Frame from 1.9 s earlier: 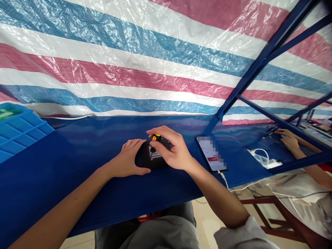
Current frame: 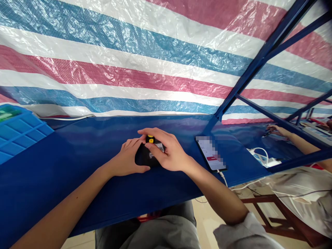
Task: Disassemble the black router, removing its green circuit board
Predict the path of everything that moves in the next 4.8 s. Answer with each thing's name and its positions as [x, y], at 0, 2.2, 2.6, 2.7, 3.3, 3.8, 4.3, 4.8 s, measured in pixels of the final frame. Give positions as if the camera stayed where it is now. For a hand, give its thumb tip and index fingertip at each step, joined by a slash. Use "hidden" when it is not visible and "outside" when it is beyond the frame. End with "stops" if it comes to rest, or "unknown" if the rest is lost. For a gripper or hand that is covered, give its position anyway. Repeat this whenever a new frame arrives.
black and yellow screwdriver: [150, 140] [142, 145] [146, 145] [146, 141] [178, 114] [170, 128] [167, 131] [167, 131]
right hand: [149, 143]/[138, 135] [143, 148]/[127, 147] [134, 149]/[132, 143] [137, 148]/[132, 139] [177, 113]/[179, 109] [171, 130]/[174, 130] [170, 143]/[170, 141] [172, 144]/[171, 144]

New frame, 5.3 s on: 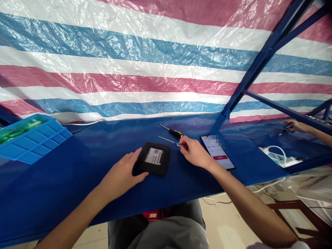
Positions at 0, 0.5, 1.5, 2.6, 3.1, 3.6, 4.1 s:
small clear blue screwdriver: [173, 142] [189, 143] [191, 153] [186, 156] [185, 157] hidden hidden
black router cover with label: [154, 158] [159, 163] [154, 161] stops
left hand: [147, 171]/[142, 149] [151, 188]/[165, 147] [149, 180]/[146, 145] [148, 177]/[147, 146] [149, 178]/[147, 146] [150, 178]/[148, 146] [153, 177]/[148, 147]
right hand: [181, 146]/[180, 147] [193, 144]/[194, 144] [197, 144]/[199, 149] [184, 151]/[196, 158] [181, 153]/[193, 159] [184, 159]/[191, 165] [184, 159]/[181, 164]

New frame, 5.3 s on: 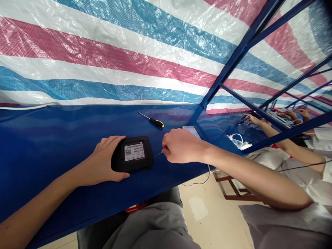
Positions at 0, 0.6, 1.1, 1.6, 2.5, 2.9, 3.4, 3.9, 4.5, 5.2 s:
left hand: [129, 172]/[126, 137] [128, 171]/[126, 137] [130, 170]/[127, 137] [128, 171]/[127, 138] [129, 174]/[129, 140] [130, 174]/[129, 138] [142, 168]/[138, 137] [147, 170]/[143, 136] [147, 170]/[143, 135] [149, 169]/[150, 140]
right hand: [166, 151]/[168, 155] [167, 151]/[168, 153] [159, 155]/[160, 153] [164, 153]/[169, 160] [159, 157]/[164, 164] [158, 156]/[162, 163] [158, 156]/[163, 164] [157, 156]/[161, 161] [162, 151]/[165, 157] [152, 151]/[159, 158]

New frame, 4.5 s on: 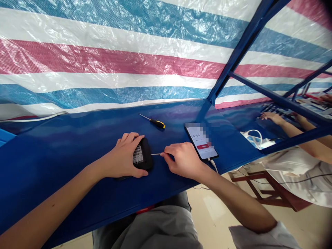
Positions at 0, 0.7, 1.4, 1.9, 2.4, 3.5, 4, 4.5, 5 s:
small clear blue screwdriver: [159, 154] [156, 155] hidden hidden [152, 155] [161, 141] [165, 141] [163, 139] [156, 136]
black router cover with label: [137, 154] [139, 156] [139, 156] [140, 156] [115, 142] [91, 157] stops
left hand: [148, 174]/[144, 137] [149, 173]/[151, 142] [148, 172]/[152, 146] [148, 173]/[151, 149] [126, 154]/[119, 127] [90, 174]/[81, 142] [86, 177]/[85, 144] [91, 173]/[87, 141] [89, 177]/[85, 147]
right hand: [162, 154]/[167, 160] [153, 154]/[161, 161] [154, 155]/[161, 162] [154, 153]/[161, 161] [153, 153]/[162, 161] [163, 142]/[166, 151] [166, 141]/[167, 147] [164, 142]/[163, 138] [151, 174]/[147, 144]

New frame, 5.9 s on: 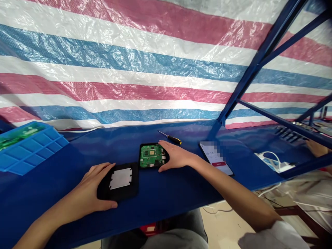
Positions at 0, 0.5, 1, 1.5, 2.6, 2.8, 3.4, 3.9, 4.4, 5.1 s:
black router cover with label: [120, 181] [147, 180] [150, 176] [151, 176] [151, 175] [153, 173] [159, 169] [171, 163] [173, 161] [174, 166]
black router case with green circuit board: [153, 156] [147, 147] stops
left hand: [111, 198]/[114, 164] [143, 198]/[138, 164] [146, 195]/[142, 160] [142, 188]/[137, 159] [143, 194]/[142, 161] [146, 190]/[144, 159] [154, 184]/[150, 153] [154, 198]/[156, 174] [159, 176]/[160, 175] [136, 172]/[137, 166]
right hand: [158, 174]/[156, 142] [154, 157]/[154, 133] [182, 160]/[185, 157] [184, 159]/[185, 157] [162, 199]/[152, 162] [162, 198]/[153, 161] [166, 193]/[159, 151] [177, 184]/[170, 150] [178, 181]/[173, 148] [180, 186]/[174, 153]

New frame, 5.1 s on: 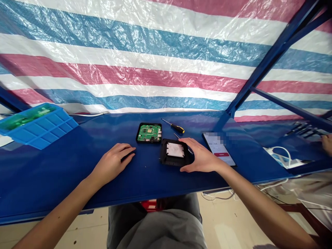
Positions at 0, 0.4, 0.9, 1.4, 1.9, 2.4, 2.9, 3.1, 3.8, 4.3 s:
black and yellow screwdriver: [174, 127] [174, 127] [174, 127] [174, 127] [174, 127] [175, 127] [185, 120] [197, 120] [182, 137] [178, 140]
black router cover with label: [175, 152] [180, 149] [176, 151] [167, 162] [161, 163] stops
left hand: [137, 155]/[139, 150] [159, 171]/[167, 163] [131, 155]/[135, 150] [126, 152]/[129, 144] [149, 184]/[147, 150] [149, 182]/[149, 151] [149, 181]/[149, 150] [149, 181]/[150, 149] [151, 181]/[151, 149] [154, 180]/[151, 149]
right hand: [179, 171]/[176, 140] [184, 167]/[182, 138] [180, 169]/[177, 140] [173, 182]/[167, 148] [171, 168]/[169, 144] [177, 134]/[180, 129] [184, 122]/[184, 121] [192, 120]/[195, 120] [170, 139]/[176, 134] [166, 141]/[171, 136]

